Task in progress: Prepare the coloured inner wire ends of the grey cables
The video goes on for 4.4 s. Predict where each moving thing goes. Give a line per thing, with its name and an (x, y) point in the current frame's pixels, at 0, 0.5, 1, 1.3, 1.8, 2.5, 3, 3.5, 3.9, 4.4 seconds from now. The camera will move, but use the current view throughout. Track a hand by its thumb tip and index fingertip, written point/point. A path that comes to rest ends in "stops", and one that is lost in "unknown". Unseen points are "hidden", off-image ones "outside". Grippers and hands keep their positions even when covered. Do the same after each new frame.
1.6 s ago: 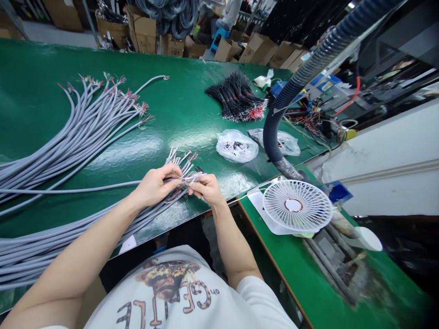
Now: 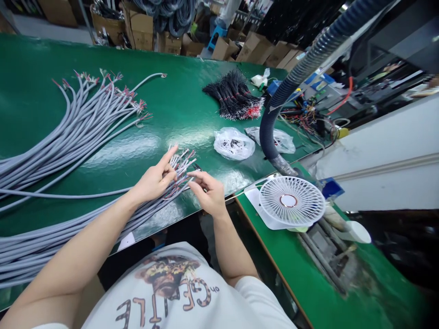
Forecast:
single grey cable with coloured inner wires: (91, 196) (84, 197) (83, 200) (83, 198) (84, 197) (85, 196) (86, 191) (88, 193) stops
left hand: (175, 174)/(176, 146) (173, 170)/(169, 140) (169, 161)/(163, 154) (169, 162)/(162, 157) (172, 163)/(162, 160) (177, 168)/(176, 164) (177, 171)/(179, 171) (175, 166)/(171, 166) (179, 174)/(176, 178) (177, 167)/(173, 167)
right hand: (189, 182)/(187, 177) (182, 168)/(185, 173) (194, 170)/(185, 169) (182, 174)/(173, 170) (178, 173)/(169, 169) (183, 171)/(179, 177) (184, 176)/(179, 180) (184, 176)/(178, 177) (194, 165)/(189, 171) (186, 175)/(190, 176)

